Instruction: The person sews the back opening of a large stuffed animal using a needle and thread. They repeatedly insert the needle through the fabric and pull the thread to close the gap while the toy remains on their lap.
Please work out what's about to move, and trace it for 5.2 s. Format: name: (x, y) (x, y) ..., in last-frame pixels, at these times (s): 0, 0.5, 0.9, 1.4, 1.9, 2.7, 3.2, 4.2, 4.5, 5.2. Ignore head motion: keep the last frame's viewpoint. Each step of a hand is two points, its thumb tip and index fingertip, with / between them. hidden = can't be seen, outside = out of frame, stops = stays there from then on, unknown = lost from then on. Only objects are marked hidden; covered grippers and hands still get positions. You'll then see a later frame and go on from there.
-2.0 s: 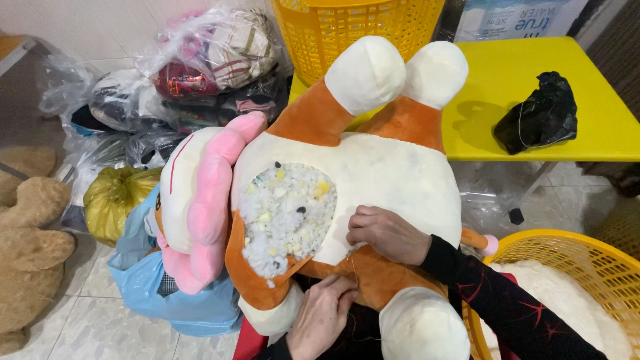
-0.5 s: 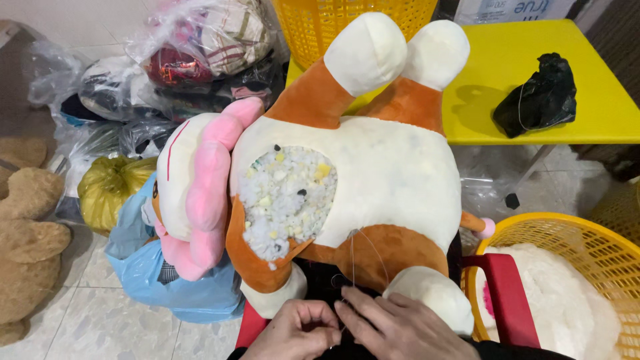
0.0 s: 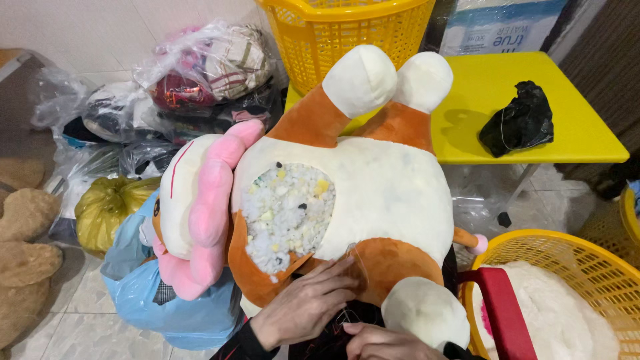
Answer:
large orange and white stuffed animal with pink mane: (322, 200) (322, 192) (320, 191) (319, 193) (331, 188) (324, 183) (328, 188) stops
sewing needle with white thread: (348, 312) (308, 274) (312, 268) (319, 241) (316, 264) (335, 288) (344, 273) (346, 277) (344, 283) (337, 277)
left hand: (343, 304)/(355, 295) outside/(260, 344) outside/(253, 335) (341, 246)/(323, 207) (296, 286)/(293, 270) (346, 253)/(335, 259) (337, 281)/(336, 286) (353, 251)/(349, 261) (346, 260)/(342, 269) (332, 259)/(339, 266)
right hand: outside (356, 310)/(325, 280) (336, 255)/(335, 254) (330, 248)/(326, 236) (392, 245)/(386, 217) outside/(337, 355) (355, 307)/(352, 291) (348, 295)/(353, 302) (346, 302)/(352, 308) (337, 310)/(342, 313)

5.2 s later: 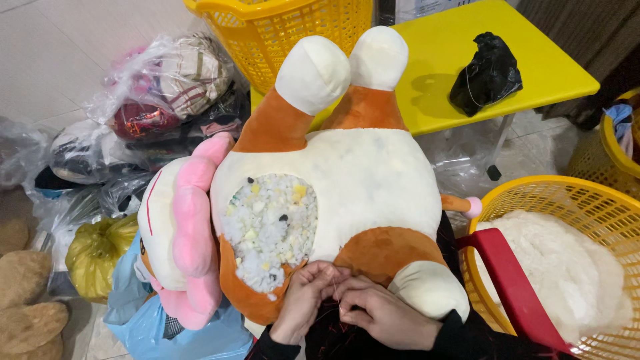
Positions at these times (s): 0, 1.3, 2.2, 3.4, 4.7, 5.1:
sewing needle with white thread: (337, 285) (426, 169) (455, 149) (368, 193) (338, 245) (334, 250)
left hand: (330, 266)/(338, 272) (329, 281)/(335, 278) (324, 281)/(326, 280) (338, 187)/(331, 188) (334, 258)/(336, 250) (336, 260)/(326, 264)
right hand: (342, 321)/(348, 321) (496, 88)/(496, 83) (486, 103)/(478, 96) (399, 201)/(393, 205) (353, 241)/(348, 235) (350, 243)/(346, 236)

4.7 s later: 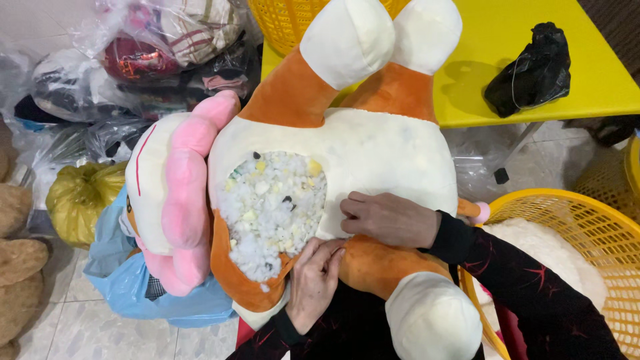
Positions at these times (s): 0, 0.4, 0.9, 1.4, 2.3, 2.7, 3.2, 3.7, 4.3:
left hand: (339, 250)/(341, 242) (339, 252)/(328, 254) (343, 256)/(333, 257) (345, 255)/(332, 255) (346, 253)/(334, 255) (344, 253)/(332, 254) (343, 252)/(333, 252) (341, 248)/(333, 252) (338, 262)/(339, 259)
right hand: (363, 236)/(357, 229) (359, 237)/(356, 230) (357, 234)/(354, 229) (361, 232)/(355, 230) (359, 230)/(355, 229) (353, 243)/(356, 235) (354, 238)/(357, 236) (357, 238)/(356, 237) (349, 243)/(351, 245)

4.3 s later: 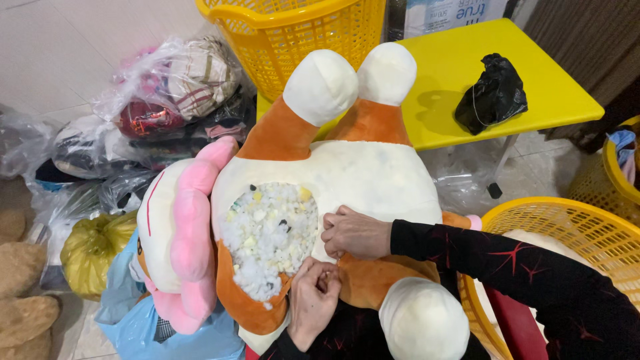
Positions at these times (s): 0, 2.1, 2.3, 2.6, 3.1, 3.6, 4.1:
sewing needle with white thread: (335, 258) (397, 268) (395, 283) (368, 244) (357, 226) (351, 228) (343, 264)
right hand: (344, 258)/(345, 259) (406, 179)/(400, 183) (386, 204)/(380, 208) (360, 224)/(358, 231) (361, 223)/(357, 231) (364, 231)/(349, 223) (356, 245)/(344, 247)

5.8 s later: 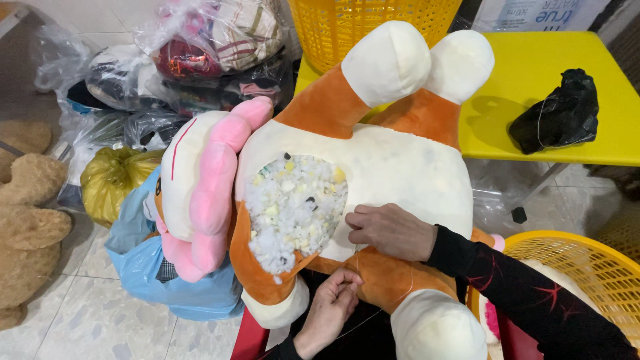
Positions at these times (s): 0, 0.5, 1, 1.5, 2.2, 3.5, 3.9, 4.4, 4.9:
left hand: (355, 285)/(361, 283) (356, 285)/(361, 285) (356, 285)/(361, 286) (353, 288)/(346, 283) (350, 290)/(352, 287) (351, 289)/(349, 286) (349, 287)/(348, 283) (345, 267)/(343, 260) (351, 261)/(346, 264)
right hand: (368, 242)/(364, 241) (365, 242)/(361, 238) (362, 245)/(360, 242) (362, 251)/(363, 248) (366, 244)/(364, 238) (359, 243)/(360, 239) (361, 236)/(360, 235) (367, 243)/(358, 241) (365, 247)/(348, 241)

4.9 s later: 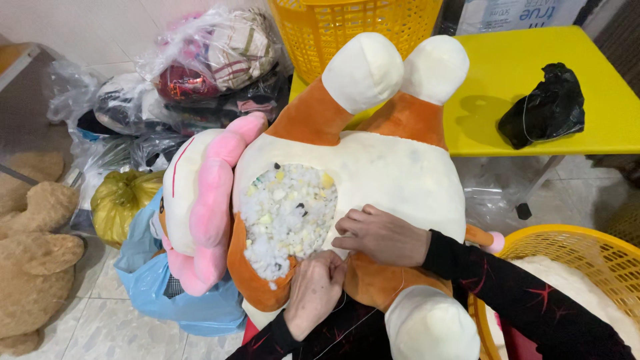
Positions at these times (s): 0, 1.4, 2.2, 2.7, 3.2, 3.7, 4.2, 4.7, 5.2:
sewing needle with white thread: (342, 262) (295, 333) (335, 311) (322, 303) (332, 319) (341, 307) (335, 318) (330, 319) (329, 335)
left hand: (343, 264)/(339, 267) (271, 352)/(275, 349) (331, 263)/(328, 268) (311, 300)/(312, 301) outside (339, 263)/(332, 265) (332, 272)/(338, 270) (321, 279)/(327, 272) (331, 271)/(328, 276)
right hand: (356, 250)/(339, 245) (371, 352)/(370, 348) (363, 330)/(364, 321) (369, 299)/(346, 276) outside/(342, 354) outside outside outside outside

